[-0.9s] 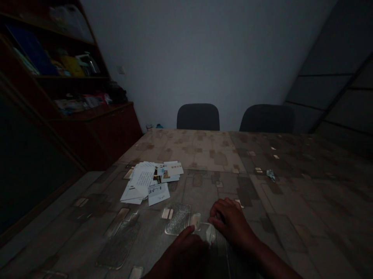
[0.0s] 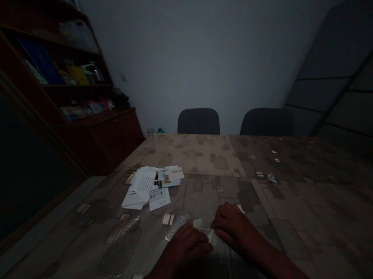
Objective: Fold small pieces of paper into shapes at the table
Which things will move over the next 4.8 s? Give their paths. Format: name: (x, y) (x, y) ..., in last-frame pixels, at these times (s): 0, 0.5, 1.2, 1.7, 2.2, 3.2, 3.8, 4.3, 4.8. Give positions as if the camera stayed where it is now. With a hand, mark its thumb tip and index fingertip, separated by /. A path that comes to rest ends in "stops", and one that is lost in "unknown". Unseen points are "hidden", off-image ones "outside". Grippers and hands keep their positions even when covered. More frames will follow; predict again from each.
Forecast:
small folded patterned paper: (211, 236) (212, 228) (206, 227) (207, 224) (209, 224) (211, 231) (211, 224) (209, 221) (205, 221)
left hand: (207, 259)/(212, 252) (207, 227)/(211, 234) (204, 221)/(200, 223) (203, 224)/(202, 230) (203, 225)/(203, 232) (209, 229)/(204, 235) (209, 225)/(204, 228) (209, 221)/(201, 227) (207, 219)/(199, 222)
right hand: (214, 231)/(215, 232) (215, 227)/(211, 233) (208, 225)/(210, 234) (212, 219)/(215, 227) (215, 218)/(222, 227) (215, 222)/(213, 228) (214, 218)/(206, 213) (210, 229)/(207, 208) (213, 225)/(207, 211)

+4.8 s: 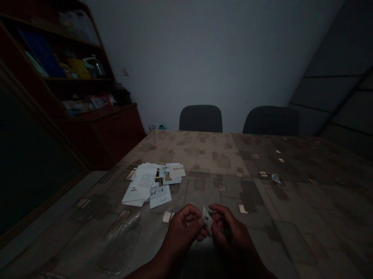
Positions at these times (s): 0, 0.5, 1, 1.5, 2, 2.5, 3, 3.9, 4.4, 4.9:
left hand: (208, 219)/(201, 221) (209, 224)/(203, 222) (205, 222)/(201, 220) (204, 223)/(209, 218) (208, 229)/(210, 218) (210, 229)/(209, 218) (211, 229)/(209, 218) (209, 231)/(208, 217) stops
right hand: (214, 225)/(209, 210) (211, 227)/(212, 211) (213, 223)/(214, 217) (211, 226)/(208, 223) (212, 228)/(209, 220) (212, 228)/(210, 222) (211, 228)/(209, 221) (212, 223)/(210, 219) stops

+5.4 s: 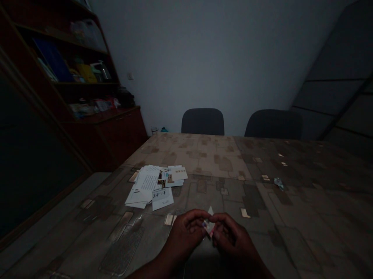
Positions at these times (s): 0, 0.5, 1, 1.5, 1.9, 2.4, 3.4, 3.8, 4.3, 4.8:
left hand: (207, 232)/(211, 219) (202, 230)/(209, 222) (202, 229)/(209, 223) (206, 227)/(208, 223) (208, 228)/(210, 223) (210, 229)/(212, 223) (205, 231)/(211, 228) (208, 225)/(206, 224) (209, 227)/(208, 225) (210, 233)/(209, 224)
right hand: (213, 232)/(209, 224) (213, 235)/(210, 227) (212, 230)/(211, 229) (212, 232)/(211, 227) (212, 233)/(213, 228) (215, 232)/(213, 230) (213, 235)/(209, 225) (214, 232)/(209, 224) (217, 228)/(213, 231) (217, 231)/(212, 237)

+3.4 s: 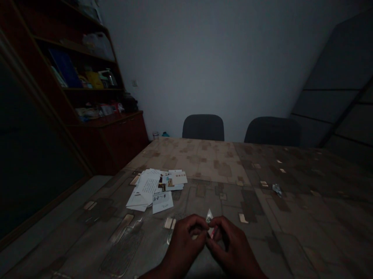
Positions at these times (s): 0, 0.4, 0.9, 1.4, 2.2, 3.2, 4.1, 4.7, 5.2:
small folded patterned paper: (210, 225) (210, 223) (208, 225) (207, 233) (212, 230) (216, 237) (212, 239) (210, 236) (208, 235)
left hand: (203, 235)/(209, 232) (206, 229)/(204, 228) (208, 231)/(206, 229) (208, 237)/(207, 229) (213, 235)/(210, 222) (216, 241)/(215, 229) (219, 250)/(212, 234) (212, 245)/(213, 231) (213, 243)/(214, 229)
right hand: (211, 239)/(207, 229) (212, 237)/(208, 228) (215, 232)/(211, 235) (215, 235)/(211, 241) (218, 235)/(210, 228) (221, 241)/(215, 239) (220, 242)/(211, 237) (215, 239)/(209, 235) (214, 237)/(209, 239)

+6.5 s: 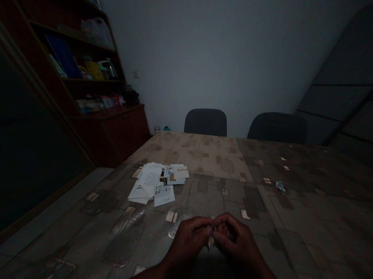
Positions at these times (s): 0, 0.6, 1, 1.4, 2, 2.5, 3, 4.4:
small folded patterned paper: (212, 235) (212, 232) (211, 233) (212, 229) (210, 227) (210, 228) (213, 226) (214, 226)
left hand: (213, 228)/(219, 226) (214, 243)/(219, 226) (207, 238)/(216, 221) (210, 237)/(213, 213) (208, 237)/(213, 212) (208, 239)/(212, 212) (213, 232)/(213, 230) (210, 230)/(209, 230)

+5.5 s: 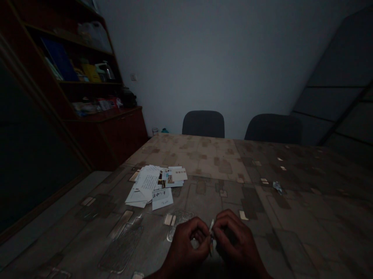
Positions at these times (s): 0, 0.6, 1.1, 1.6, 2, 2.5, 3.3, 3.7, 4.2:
small folded patterned paper: (212, 234) (210, 235) (208, 225) (207, 226) (208, 227) (208, 229) (208, 236) (211, 230) (209, 232)
left hand: (207, 240)/(208, 241) (210, 237)/(211, 241) (205, 229)/(204, 230) (208, 234)/(204, 238) (208, 231)/(203, 239) (212, 229)/(205, 228) (212, 228)/(204, 236) (210, 226)/(207, 235) (208, 229)/(205, 236)
right hand: (217, 228)/(216, 235) (214, 232)/(212, 234) (218, 228)/(215, 228) (214, 232)/(211, 232) (214, 232)/(211, 236) (212, 229)/(213, 229) (211, 229)/(214, 230) (214, 224)/(215, 224) (211, 228)/(213, 229)

